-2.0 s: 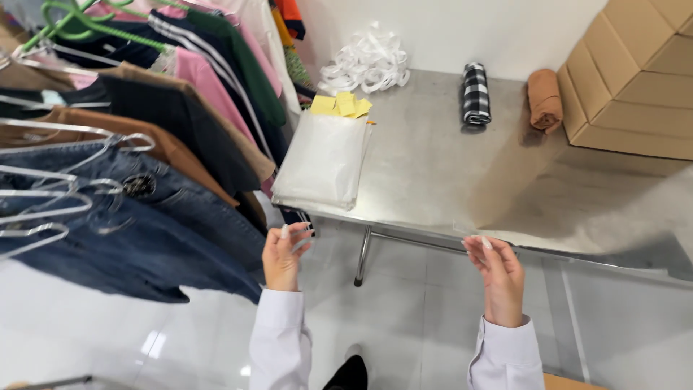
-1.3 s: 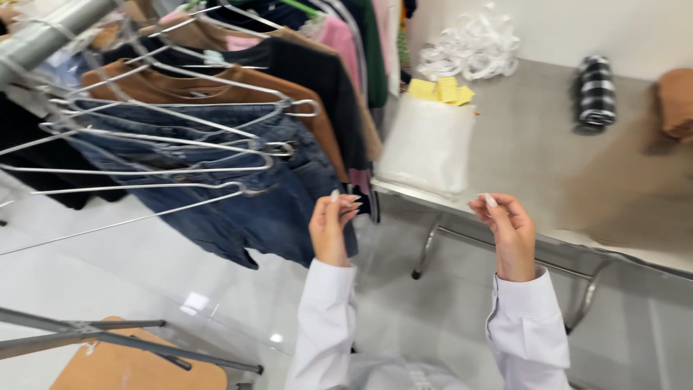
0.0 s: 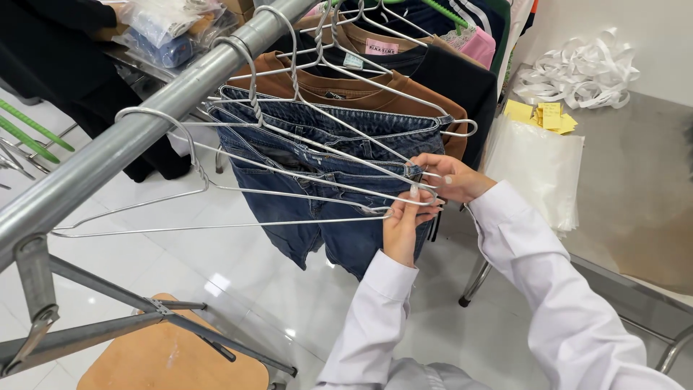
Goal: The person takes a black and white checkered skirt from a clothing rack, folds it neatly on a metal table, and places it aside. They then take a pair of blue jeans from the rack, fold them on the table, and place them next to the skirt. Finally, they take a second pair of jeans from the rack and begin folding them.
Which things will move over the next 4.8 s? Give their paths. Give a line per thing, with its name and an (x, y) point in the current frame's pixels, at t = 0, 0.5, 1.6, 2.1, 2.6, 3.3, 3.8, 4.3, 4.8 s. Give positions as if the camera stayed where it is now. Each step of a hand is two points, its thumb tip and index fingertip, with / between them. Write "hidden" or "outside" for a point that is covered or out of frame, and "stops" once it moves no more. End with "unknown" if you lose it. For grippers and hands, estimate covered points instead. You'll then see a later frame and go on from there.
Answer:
dark blue ripped jeans: (330, 204) (332, 205) (340, 215) (420, 267) (495, 292) (594, 344) (625, 352) (640, 379) outside
left hand: (414, 189)/(429, 196) (412, 191)/(412, 192) (420, 190)/(409, 195) (424, 220)/(415, 226) (509, 263)/(496, 214) (514, 252)/(510, 236) (608, 279)/(587, 280) (672, 323)/(646, 323) (584, 313)/(566, 300)
right hand: (445, 179)/(413, 168) (433, 181)/(432, 178) (433, 185)/(453, 187) (431, 215)/(434, 222) (550, 252)/(590, 269) outside outside outside outside

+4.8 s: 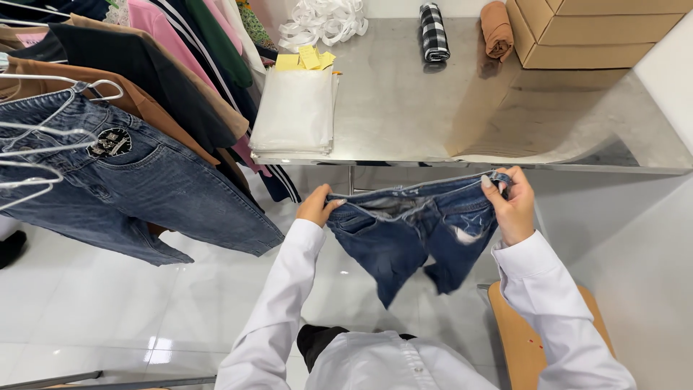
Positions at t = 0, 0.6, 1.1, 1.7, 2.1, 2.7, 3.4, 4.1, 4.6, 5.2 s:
dark blue ripped jeans: (417, 233) (452, 242) (406, 245) (382, 204) (400, 229) (434, 233) (411, 120) (420, 93) (415, 103) (413, 120)
left hand: (343, 201)/(332, 198) (420, 224)/(414, 216) (393, 187)/(388, 187) (380, 195)/(370, 181) (380, 178)/(386, 186) (426, 193)/(408, 168) (415, 84)/(409, 87) (409, 44)/(398, 45) (401, 67)/(397, 60) (392, 89)/(395, 82)
right hand: (486, 176)/(506, 189) (489, 187)/(512, 196) (430, 224)/(449, 227) (369, 218)/(405, 208) (422, 192)/(430, 180) (471, 166)/(472, 168) (438, 99)/(444, 99) (437, 37)/(446, 32) (433, 67)/(438, 57) (434, 85)/(429, 79)

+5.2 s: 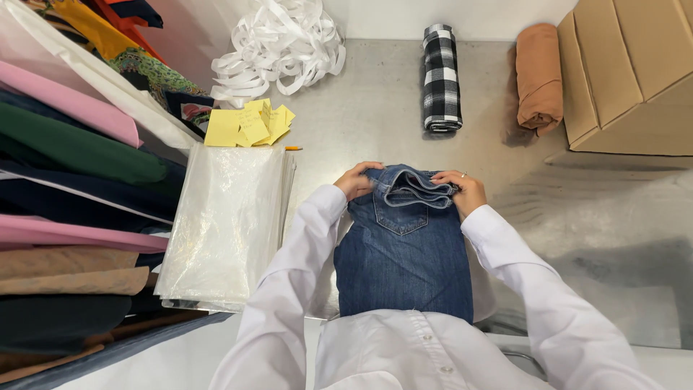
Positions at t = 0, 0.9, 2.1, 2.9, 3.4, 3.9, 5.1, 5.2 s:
dark blue ripped jeans: (403, 244) (407, 250) (409, 258) (409, 267) (412, 269) (408, 267) (406, 255) (407, 256)
left hand: (375, 183)/(381, 167) (398, 209)/(386, 193) (388, 195)/(392, 189) (404, 253)/(394, 199) (390, 258)/(398, 217) (383, 252)/(394, 208) (400, 238)/(390, 192) (399, 234)/(384, 188)
right hand: (440, 188)/(433, 183) (407, 219)/(397, 170) (425, 221)/(418, 186) (430, 226)/(423, 218) (428, 266)/(417, 210) (423, 253)/(418, 211) (426, 220)/(413, 202) (422, 236)/(411, 204)

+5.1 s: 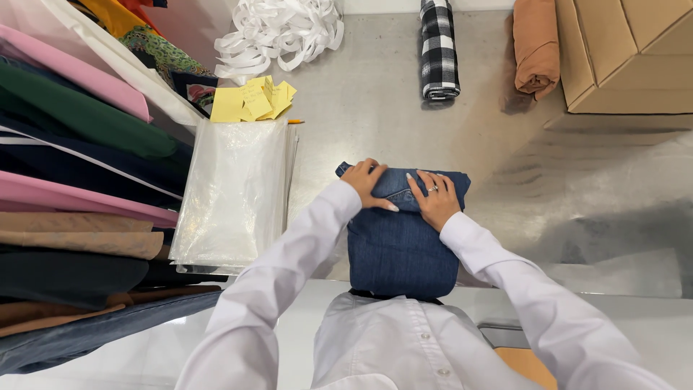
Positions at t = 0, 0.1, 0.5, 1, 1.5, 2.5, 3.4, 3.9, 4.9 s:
dark blue ripped jeans: (403, 227) (404, 229) (405, 235) (400, 234) (405, 208) (404, 220) (402, 212) stops
left hand: (396, 210)/(385, 168) (395, 206)/(380, 165) (392, 221)/(382, 177) (383, 222)/(385, 185) (385, 185)/(396, 145) (392, 214)/(386, 180) (375, 191)/(385, 154) (382, 184)/(394, 168) (383, 206)/(381, 159)
right hand: (422, 194)/(408, 176) (419, 210)/(406, 176) (418, 212)/(410, 181) (418, 223)/(407, 183) (423, 169)/(415, 145) (416, 217)/(410, 163) (421, 191)/(418, 153) (424, 198)/(418, 171) (416, 202)/(407, 163)

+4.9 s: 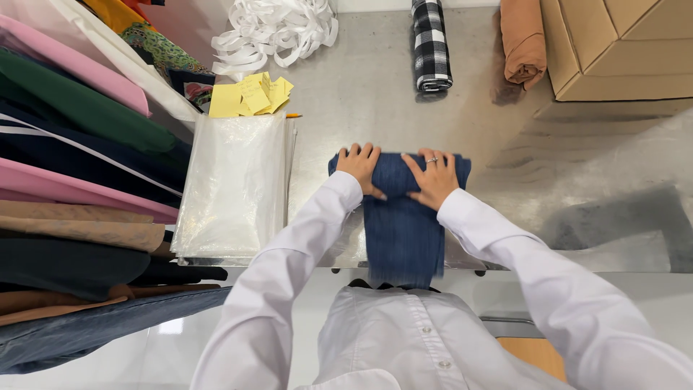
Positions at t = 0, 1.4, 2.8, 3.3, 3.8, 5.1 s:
dark blue ripped jeans: (401, 200) (395, 199) (392, 107) (401, 51) (403, 40) (391, 47)
left hand: (381, 199)/(378, 153) (398, 186)/(385, 165) (386, 158)/(387, 112) (396, 102)/(399, 57) (396, 88)/(401, 45) (244, 361)/(254, 347)
right hand: (413, 194)/(404, 155) (408, 186)/(411, 154) (394, 108)/(410, 111) (432, 98)/(431, 99) (445, 109)/(441, 109) (536, 267)/(525, 257)

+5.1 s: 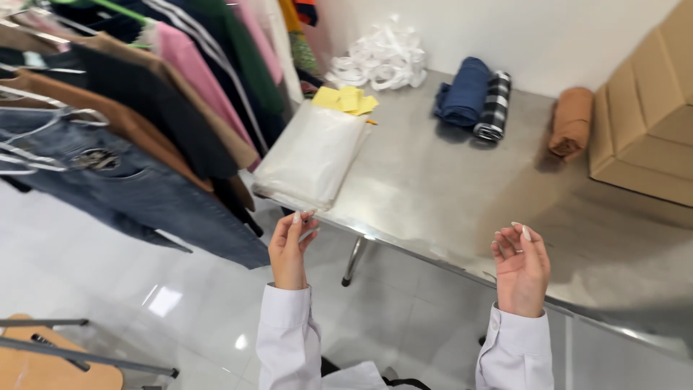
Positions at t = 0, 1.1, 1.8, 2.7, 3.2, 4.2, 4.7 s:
blue jeans with black patch: (119, 190) (119, 190) (116, 181) (141, 184) (143, 197) (238, 238) (304, 260)
left hand: (297, 217)/(305, 215) (123, 181)/(140, 180) (88, 165)/(92, 151) (86, 147)/(70, 154) (95, 161)/(87, 174) (155, 201)/(129, 186) (245, 223)/(238, 202)
right hand: (527, 236)/(520, 227) (115, 117)/(113, 103) (112, 153)/(121, 144) (123, 138)/(137, 132) (119, 149)/(130, 154) (150, 193)/(166, 188) (271, 224)/(292, 229)

